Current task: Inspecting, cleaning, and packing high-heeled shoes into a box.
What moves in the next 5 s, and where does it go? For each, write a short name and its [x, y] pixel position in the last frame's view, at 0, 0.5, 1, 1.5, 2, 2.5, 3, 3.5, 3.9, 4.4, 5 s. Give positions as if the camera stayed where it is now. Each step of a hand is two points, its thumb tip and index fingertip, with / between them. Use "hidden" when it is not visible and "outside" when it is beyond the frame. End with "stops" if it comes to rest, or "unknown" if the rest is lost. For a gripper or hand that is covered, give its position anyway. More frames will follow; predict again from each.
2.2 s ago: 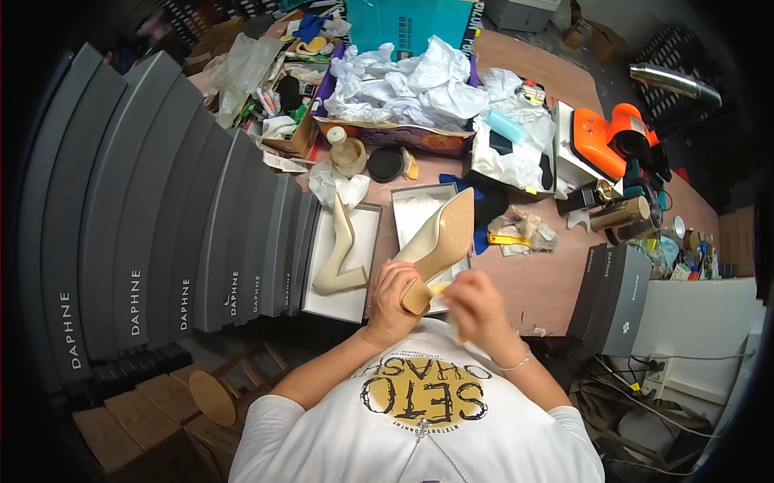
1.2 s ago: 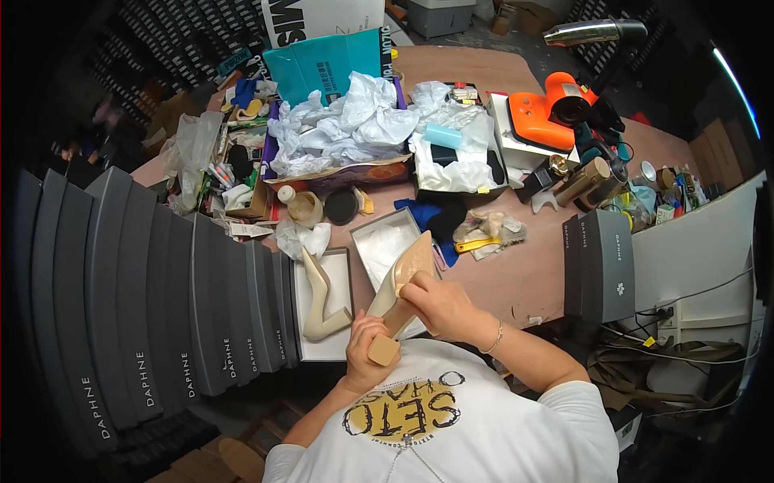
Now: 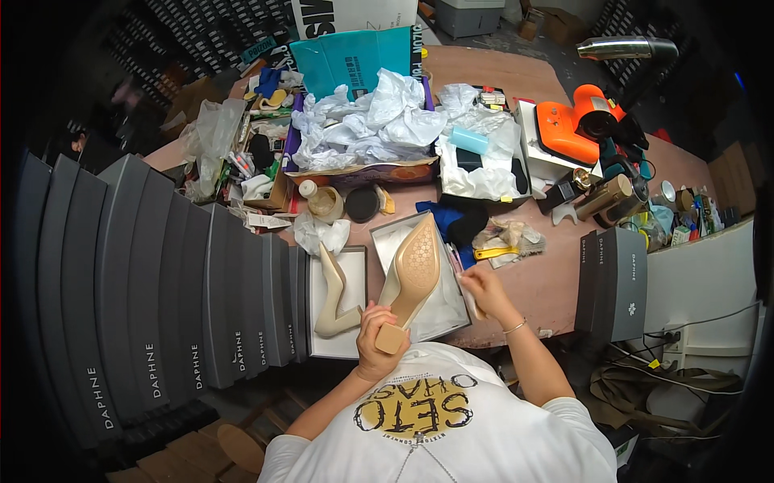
cream high-heeled shoe: [411, 273] [452, 265] [411, 274] [419, 275] [399, 272] stops
cream high-heeled shoe: [331, 295] [330, 284] [348, 289] [364, 295] [360, 295] [351, 358] [371, 340] [369, 344] [382, 390] [378, 439] [385, 482]
yellow rubber cleaning eraser: [474, 302] [503, 293] stops
white wiping cloth: hidden hidden hidden hidden hidden hidden hidden [457, 175] [446, 270] [447, 415] [449, 467]
left hand: [407, 332]/[393, 319] [345, 307]/[325, 290] [353, 299]/[340, 292] [360, 326]/[357, 293] [356, 321]/[352, 292] [370, 327]/[397, 327] [388, 310]/[409, 313] [368, 308]/[395, 309] [390, 343]/[413, 331] [390, 411]/[412, 409] [399, 461]/[413, 461]
right hand: [458, 285]/[462, 274] [440, 300]/[447, 273] [419, 302]/[425, 283] [433, 322]/[434, 285] [411, 329]/[417, 293] [402, 342]/[386, 325] [415, 319]/[402, 299] [457, 177]/[461, 168] [446, 246]/[449, 247] [438, 410]/[432, 405] [435, 454]/[434, 457]

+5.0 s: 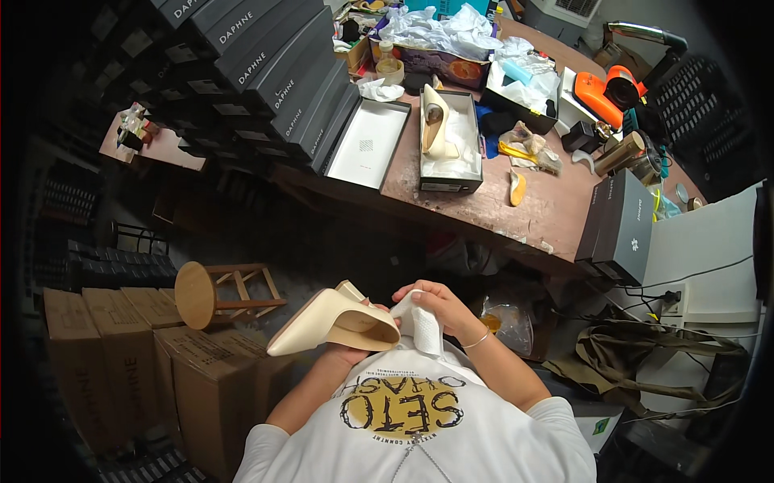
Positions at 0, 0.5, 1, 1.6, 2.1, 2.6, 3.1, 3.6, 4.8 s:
cream high-heeled shoe: [335, 324] [359, 298] [387, 194] [404, 156] [377, 140] [381, 134] [383, 148] [386, 141] [436, 157]
white wiping cloth: [420, 322] [432, 312] [470, 198] [446, 176] [433, 99] [398, 62] [392, 66] [440, 69] hidden
clear plastic bottle with white cap: [387, 59] [387, 59] [387, 59] [387, 59] [387, 59] [385, 59] [387, 61] [415, 59] [391, 52]
left hand: [363, 299]/[378, 308] [380, 273]/[392, 280] [401, 180]/[419, 178] [406, 141]/[418, 148] [377, 130]/[393, 127] [377, 125]/[392, 120] [379, 140]/[394, 135] [377, 130]/[395, 126] [438, 159]/[441, 155]
right hand: [411, 293]/[407, 301] [418, 280]/[417, 281] [454, 168]/[451, 173] [444, 152]/[437, 148] [433, 80]/[431, 81] [393, 55]/[388, 47] [393, 64]/[393, 51] [446, 58]/[456, 56] [440, 167]/[441, 165]

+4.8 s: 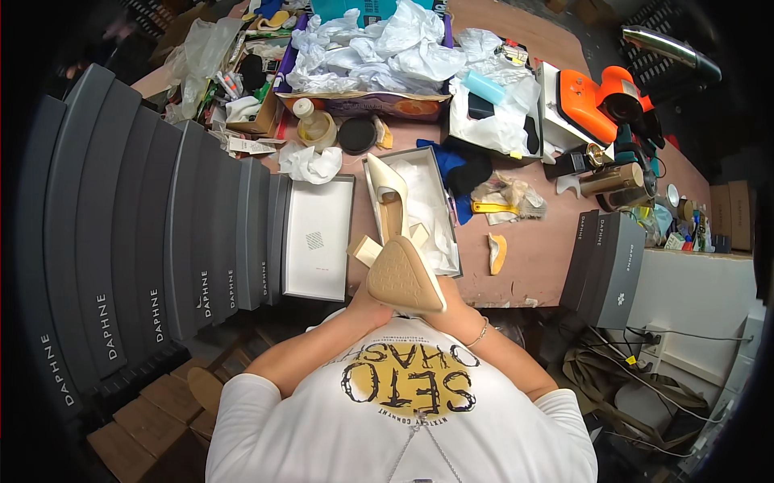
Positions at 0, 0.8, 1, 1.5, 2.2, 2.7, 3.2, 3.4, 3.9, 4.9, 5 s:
left hand: [406, 281]/[408, 263] [399, 269]/[404, 262] [398, 265]/[404, 258] [394, 266]/[403, 259] [394, 264]/[400, 258] [396, 265]/[402, 259] [395, 267]/[402, 259] [392, 267]/[399, 259] [388, 267]/[391, 256] [395, 270]/[398, 260] [397, 271]/[398, 260]

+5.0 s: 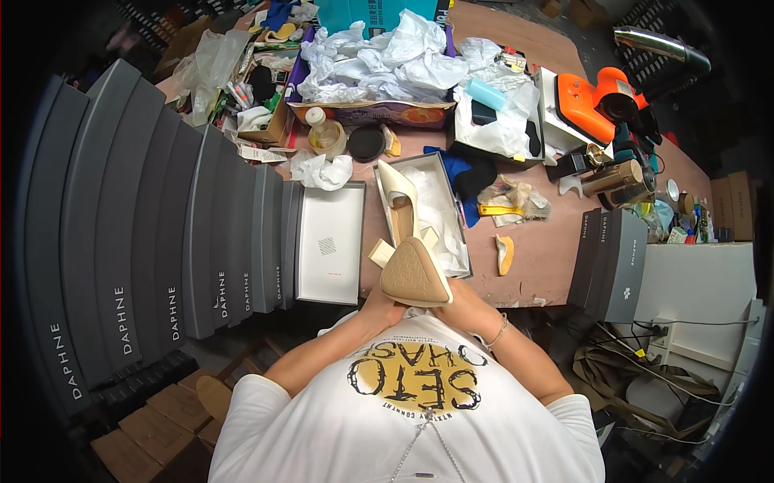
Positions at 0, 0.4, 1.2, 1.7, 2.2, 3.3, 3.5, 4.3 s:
cream high-heeled shoe: [412, 272] [402, 269] [409, 273] [420, 284] [395, 266] [426, 282] [404, 271] [414, 276]
left hand: [411, 270]/[411, 260] [400, 260]/[406, 253] [405, 266]/[407, 256] [404, 265]/[411, 257] [396, 261]/[407, 258] [410, 267]/[415, 260] stops
right hand: [424, 295]/[424, 290] [435, 294]/[435, 289] [421, 296]/[421, 291] [418, 292]/[418, 288] [443, 292]/[441, 284] [426, 296]/[423, 290] [437, 293]/[436, 289] [427, 301]/[425, 293]

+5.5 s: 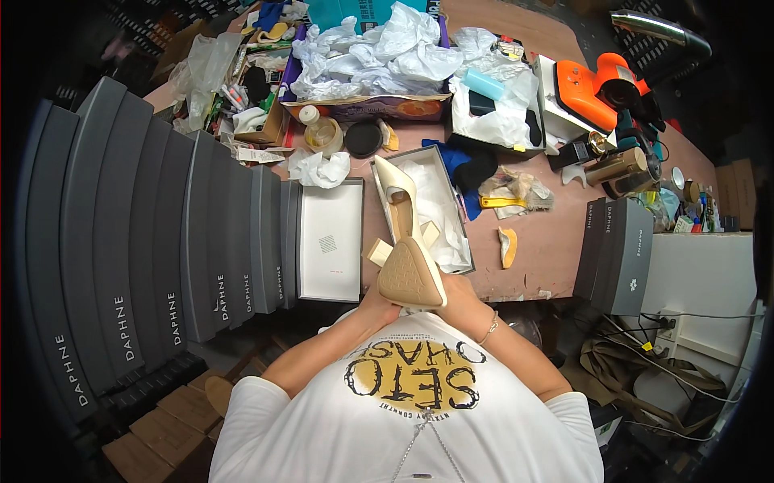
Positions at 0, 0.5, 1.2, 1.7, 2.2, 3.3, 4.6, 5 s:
cream high-heeled shoe: [410, 273] [406, 272] [405, 271] [395, 268] [400, 277] [397, 273] [416, 280] [402, 268]
white wiping cloth: hidden hidden hidden [437, 299] [444, 327] [441, 314] hidden [423, 309]
left hand: [406, 264]/[411, 255] [406, 262]/[411, 255] [410, 262]/[415, 254] [394, 254]/[401, 245] [401, 260]/[407, 249] [402, 255]/[411, 247] [412, 268]/[418, 259] [399, 256]/[405, 250]
right hand: [426, 291]/[424, 286] [426, 289]/[428, 287] [423, 289]/[424, 285] [449, 287]/[447, 279] [428, 302]/[427, 298] [426, 297]/[419, 281] [422, 292]/[424, 287] [436, 294]/[434, 287]

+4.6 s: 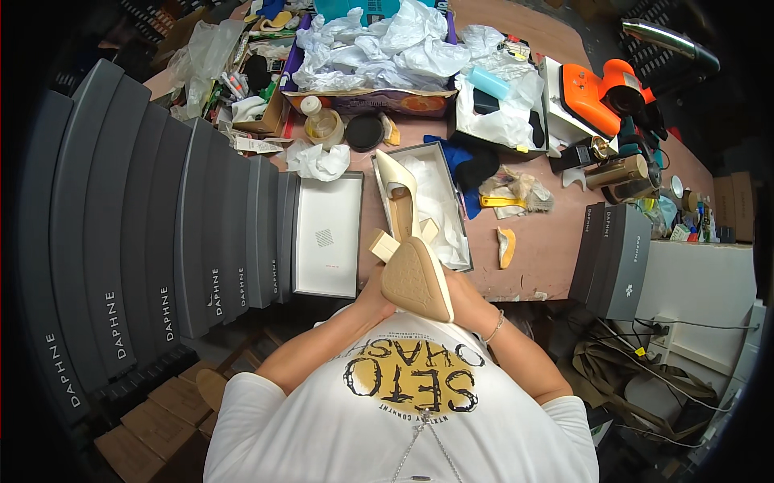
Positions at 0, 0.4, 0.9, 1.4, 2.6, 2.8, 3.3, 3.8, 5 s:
cream high-heeled shoe: [415, 278] [401, 265] [414, 268] [415, 276] [417, 278] [427, 278] [420, 278] [398, 256] [400, 261]
left hand: [412, 265]/[417, 257] [399, 253]/[404, 246] [406, 259]/[412, 254] [405, 260]/[412, 254] [405, 259]/[412, 253] [408, 262]/[415, 255] [407, 258]/[415, 252] [400, 252]/[406, 246] [401, 256]/[407, 249]

